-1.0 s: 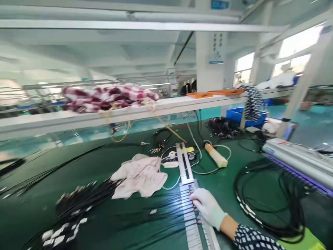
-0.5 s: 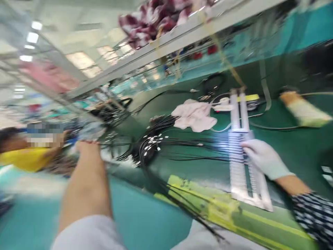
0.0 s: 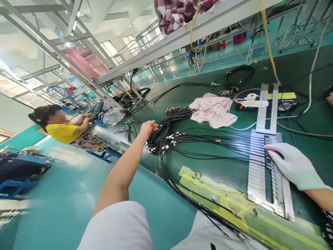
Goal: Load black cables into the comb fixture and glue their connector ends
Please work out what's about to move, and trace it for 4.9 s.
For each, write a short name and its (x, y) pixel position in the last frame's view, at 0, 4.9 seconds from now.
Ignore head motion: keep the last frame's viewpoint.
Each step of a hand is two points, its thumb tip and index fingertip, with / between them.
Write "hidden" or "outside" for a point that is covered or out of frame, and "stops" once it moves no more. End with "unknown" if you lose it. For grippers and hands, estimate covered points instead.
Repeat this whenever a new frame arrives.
left hand: (156, 118)/(156, 119) (176, 186)/(180, 186)

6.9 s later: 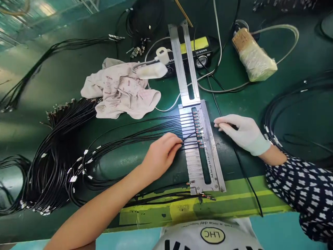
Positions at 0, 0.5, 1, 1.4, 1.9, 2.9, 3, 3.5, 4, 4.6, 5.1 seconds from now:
left hand: (177, 145)/(181, 143) (180, 146)/(183, 144) (176, 146)/(179, 145) (180, 143)/(183, 141) (177, 145)/(188, 141) (179, 146)/(189, 138) (181, 149)/(190, 142) (178, 163)/(187, 159) (169, 157)/(186, 151) (174, 159)/(189, 152) (176, 186)/(177, 185)
right hand: (220, 125)/(214, 123) (220, 129)/(214, 124) (215, 188)/(210, 176) (217, 133)/(213, 133) (217, 133)/(213, 133) (218, 134)/(214, 134) (218, 134)/(214, 135) (219, 134)/(214, 134) (218, 133)/(213, 134) (218, 132)/(214, 133) (222, 143)/(216, 143)

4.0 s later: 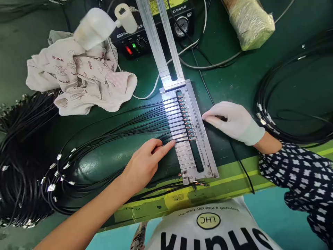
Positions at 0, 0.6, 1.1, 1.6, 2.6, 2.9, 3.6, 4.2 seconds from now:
left hand: (154, 152)/(173, 142) (160, 152)/(176, 143) (165, 181)/(166, 179) (176, 154)/(187, 145) (172, 161)/(184, 148) (175, 161)/(183, 149) (171, 170)/(180, 162) (177, 157)/(186, 149)
right hand: (207, 118)/(202, 119) (207, 117)/(203, 119) (212, 129)/(206, 129) (211, 126)/(206, 127) (211, 125)/(205, 127) (211, 126)/(206, 127) (212, 129)/(206, 129) (208, 131)/(203, 120)

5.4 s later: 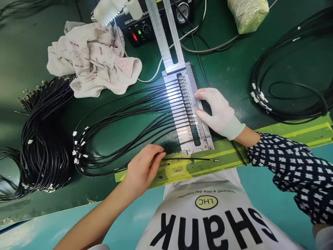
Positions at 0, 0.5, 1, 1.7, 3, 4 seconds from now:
left hand: (164, 154)/(167, 151) (177, 132)/(180, 130) (175, 134)/(180, 129) (175, 145)/(182, 136) (172, 145)/(179, 139) (170, 142)/(179, 134)

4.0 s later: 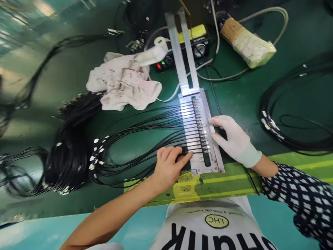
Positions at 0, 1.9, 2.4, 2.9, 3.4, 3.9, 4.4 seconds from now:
few black cables with metal connectors: hidden hidden hidden (21, 157) (129, 202) (139, 200) (135, 192)
left hand: (183, 160)/(192, 154) (128, 174)/(128, 171) unknown
right hand: (215, 134)/(211, 123) (214, 136)/(211, 127) (214, 134)/(212, 125) (213, 166)/(208, 142) (210, 173)/(206, 142) (221, 161)/(213, 153) (222, 158)/(216, 151)

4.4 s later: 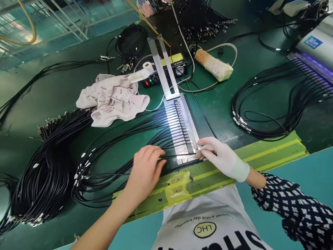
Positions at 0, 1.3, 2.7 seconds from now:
few black cables with metal connectors: (125, 191) (116, 180) (113, 192)
left hand: (168, 160)/(169, 155) (170, 153)/(180, 147) (174, 156)/(179, 150)
right hand: (204, 150)/(199, 145) (205, 134)/(201, 129) (203, 137)/(200, 128)

